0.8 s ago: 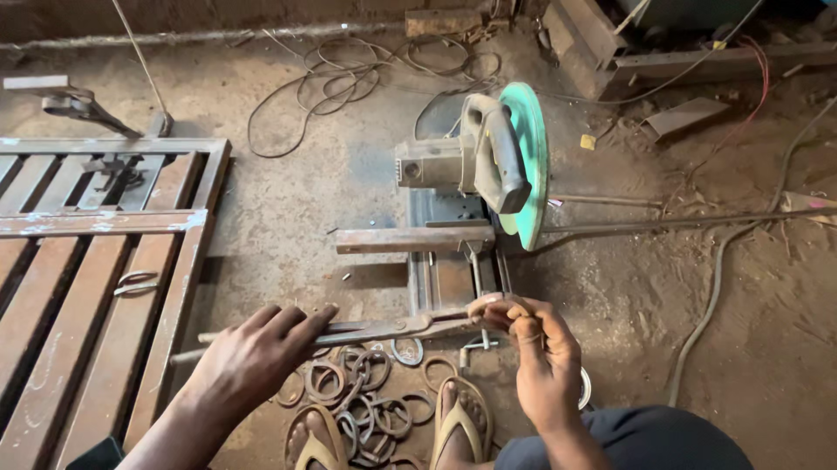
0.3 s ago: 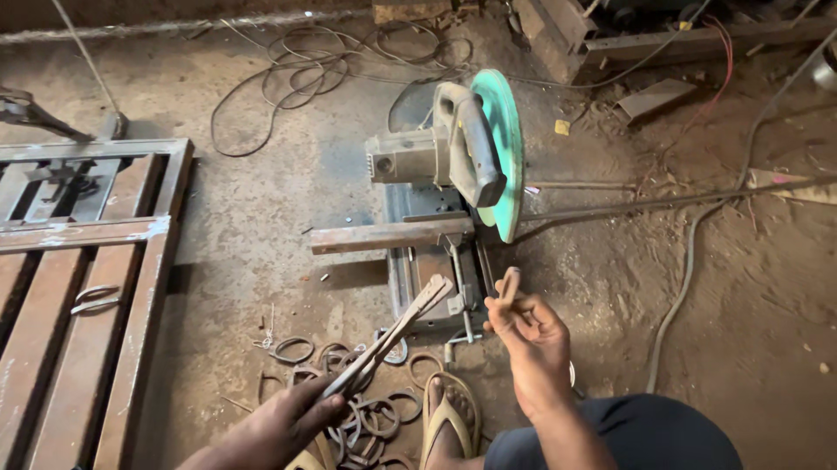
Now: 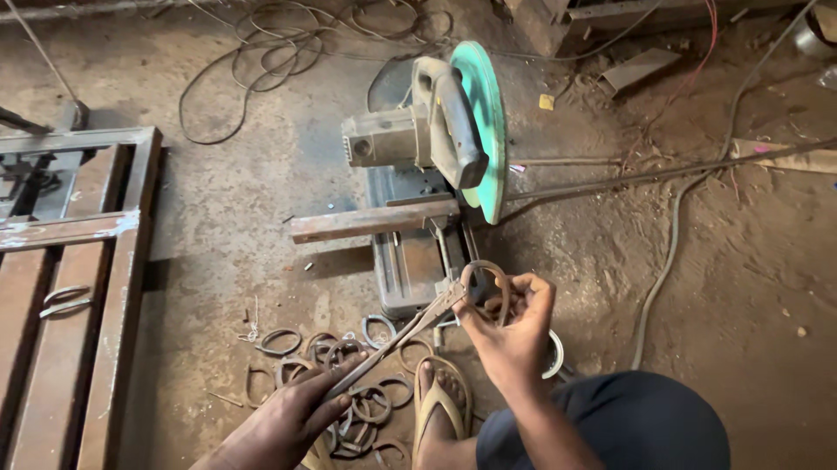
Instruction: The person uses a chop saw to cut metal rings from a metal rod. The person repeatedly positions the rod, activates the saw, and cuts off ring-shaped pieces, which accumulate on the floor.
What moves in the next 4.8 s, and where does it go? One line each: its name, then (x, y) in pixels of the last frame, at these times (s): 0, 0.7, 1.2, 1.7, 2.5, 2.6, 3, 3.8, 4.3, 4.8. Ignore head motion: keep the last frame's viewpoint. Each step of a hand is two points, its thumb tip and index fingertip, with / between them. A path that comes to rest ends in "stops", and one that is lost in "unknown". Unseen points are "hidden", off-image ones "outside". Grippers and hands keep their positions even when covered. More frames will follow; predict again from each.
long metal tongs: (387, 349) (401, 327) (409, 263) (431, 246) (431, 239) (431, 239) (432, 238) (436, 237) stops
rusty metal ring: (485, 291) (497, 286) (466, 231) (473, 207) (463, 203) (464, 204) (464, 204) (468, 204) (467, 201) (474, 202)
chop saw with green guard: (429, 136) (429, 136) (429, 136) (443, 112) (451, 130) (450, 129) (451, 126) (451, 124) (455, 127) (458, 128)
left hand: (347, 403)/(362, 352) (377, 356)/(349, 361) (407, 272)/(380, 290) (433, 251)/(415, 262) (436, 237)/(422, 248) (437, 238)/(422, 249) (436, 238)/(423, 248) (440, 239)/(428, 250) stops
right hand: (458, 304)/(509, 283) (473, 310)/(516, 293) (545, 158)/(596, 127) (466, 111)/(480, 46) (493, 168)/(507, 105) (492, 166)/(505, 104) (493, 167)/(505, 103) (492, 169)/(506, 104) (499, 174)/(512, 106) (501, 176)/(516, 107)

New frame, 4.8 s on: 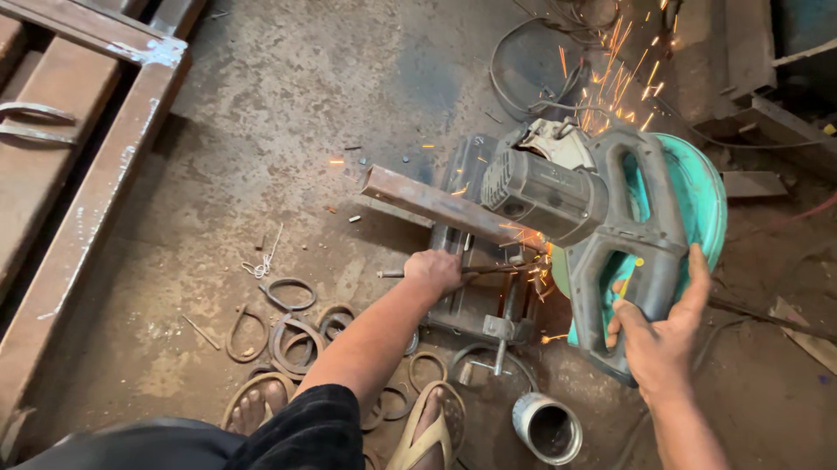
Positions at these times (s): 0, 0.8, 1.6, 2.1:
long metal tongs: (467, 270) (467, 268) (424, 286) (391, 298)
rusty metal ring: (544, 277) (539, 275) (524, 297) hidden
left hand: (476, 276)/(452, 268) (474, 274)/(451, 268) (399, 318)/(393, 303) (369, 330)/(353, 321)
right hand: (619, 304)/(695, 248) (621, 303)/(696, 248) (793, 333)/outside (513, 306)/(513, 309)

